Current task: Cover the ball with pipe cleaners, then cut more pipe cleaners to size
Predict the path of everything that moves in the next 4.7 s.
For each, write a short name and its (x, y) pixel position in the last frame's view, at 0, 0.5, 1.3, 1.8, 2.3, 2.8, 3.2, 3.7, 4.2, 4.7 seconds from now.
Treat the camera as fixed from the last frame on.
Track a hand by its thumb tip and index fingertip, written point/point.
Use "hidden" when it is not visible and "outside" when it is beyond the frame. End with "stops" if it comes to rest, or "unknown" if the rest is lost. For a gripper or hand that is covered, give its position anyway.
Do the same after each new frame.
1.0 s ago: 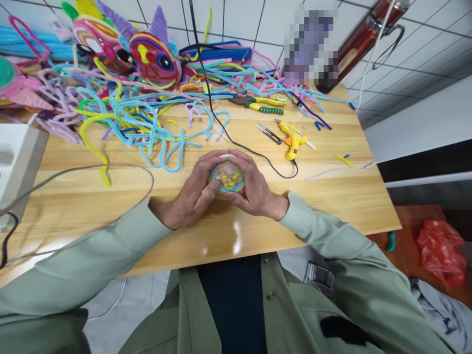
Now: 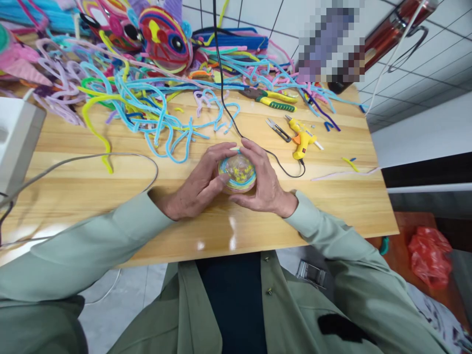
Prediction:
left hand: (227, 179)/(238, 153) (226, 179)/(238, 154) (229, 177)/(227, 149) (234, 181)/(229, 152) (236, 187)/(230, 155) (236, 186)/(235, 154) (234, 183)/(235, 153) (232, 181)/(233, 150) (233, 182)/(232, 148) (237, 186)/(234, 151)
right hand: (227, 206)/(237, 149) (231, 199)/(236, 150) (236, 194)/(242, 145) (242, 186)/(239, 145) (238, 190)/(236, 147) (237, 190)/(236, 146) (240, 189)/(237, 146) (242, 187)/(243, 140) (238, 188)/(236, 140) (236, 186)/(242, 142)

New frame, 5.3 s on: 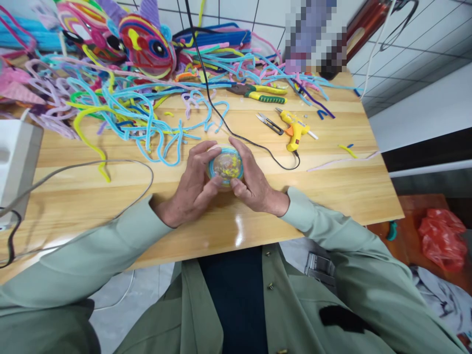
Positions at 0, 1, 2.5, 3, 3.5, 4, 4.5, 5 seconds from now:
left hand: (219, 178)/(222, 150) (224, 177)/(223, 147) (222, 185)/(224, 151) (222, 187)/(227, 152) (219, 182)/(226, 149) (214, 177)/(224, 147) (225, 186)/(221, 156) (224, 182)/(224, 155)
right hand: (223, 186)/(228, 138) (230, 182)/(231, 140) (222, 195)/(223, 147) (223, 195)/(222, 146) (220, 191)/(221, 143) (220, 188)/(218, 144) (234, 188)/(223, 142) (289, 128)/(302, 136)

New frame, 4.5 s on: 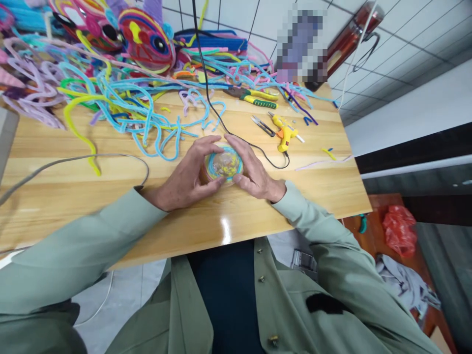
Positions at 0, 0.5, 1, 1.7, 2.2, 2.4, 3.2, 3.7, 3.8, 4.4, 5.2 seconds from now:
clear ball wrapped in pipe cleaners: (223, 164) (222, 164) (215, 161) (209, 156) stops
yellow hot glue gun: (285, 133) (285, 130) (282, 135) (275, 148) (261, 159) (259, 159) (259, 161) (256, 160) (257, 158) (255, 160) (253, 160)
left hand: (225, 180)/(223, 152) (223, 178)/(225, 150) (223, 175)/(216, 146) (222, 171)/(212, 137) (222, 173)/(212, 138) (222, 173)/(213, 138) (221, 174)/(214, 140) (222, 176)/(214, 142) (223, 175)/(214, 142) (221, 173)/(218, 141) (219, 172)/(213, 140)
right hand: (235, 182)/(224, 139) (280, 131)/(291, 138) unknown

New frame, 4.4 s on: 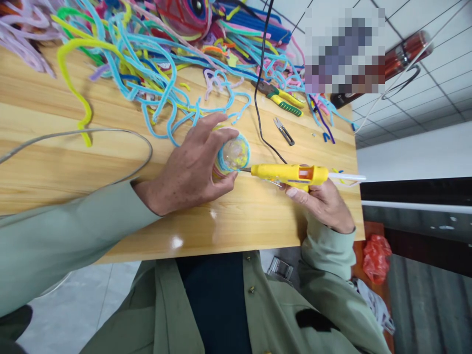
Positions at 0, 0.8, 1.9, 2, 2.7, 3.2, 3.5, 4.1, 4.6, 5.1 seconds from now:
yellow hot glue gun: (292, 175) (293, 175) (298, 174) (293, 174) (337, 145) (320, 148) stops
small black thread snips: (285, 132) (285, 132) (285, 132) (285, 132) (285, 132) (284, 130) (285, 126) (254, 175) (250, 173) (249, 174)
left hand: (237, 175)/(246, 140) (235, 173)/(241, 137) (233, 171)/(243, 137) (233, 172)/(242, 136) (230, 171)/(243, 138) (230, 170)/(240, 138) (227, 169)/(240, 137) (229, 168)/(238, 133) stops
right hand: (283, 192)/(277, 190) (283, 191)/(278, 189) (285, 191)/(279, 187) (283, 191)/(278, 188) (319, 142)/(314, 148) (284, 139)/(285, 130) (288, 134)/(286, 130) (251, 181)/(251, 180) (249, 179)/(248, 180) (247, 180)/(246, 181)

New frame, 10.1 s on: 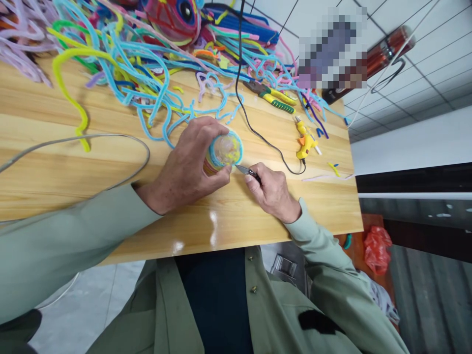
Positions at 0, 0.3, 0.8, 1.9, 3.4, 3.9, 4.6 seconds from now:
left hand: (224, 165)/(233, 134) (224, 165)/(233, 134) (224, 166)/(234, 135) (232, 166)/(233, 135) (233, 165)/(234, 135) (234, 170)/(231, 135) (233, 172)/(232, 137)
right hand: (246, 176)/(249, 181) (245, 176)/(248, 180) (245, 176)/(248, 179) (247, 180)/(243, 186) (236, 164)/(241, 148) stops

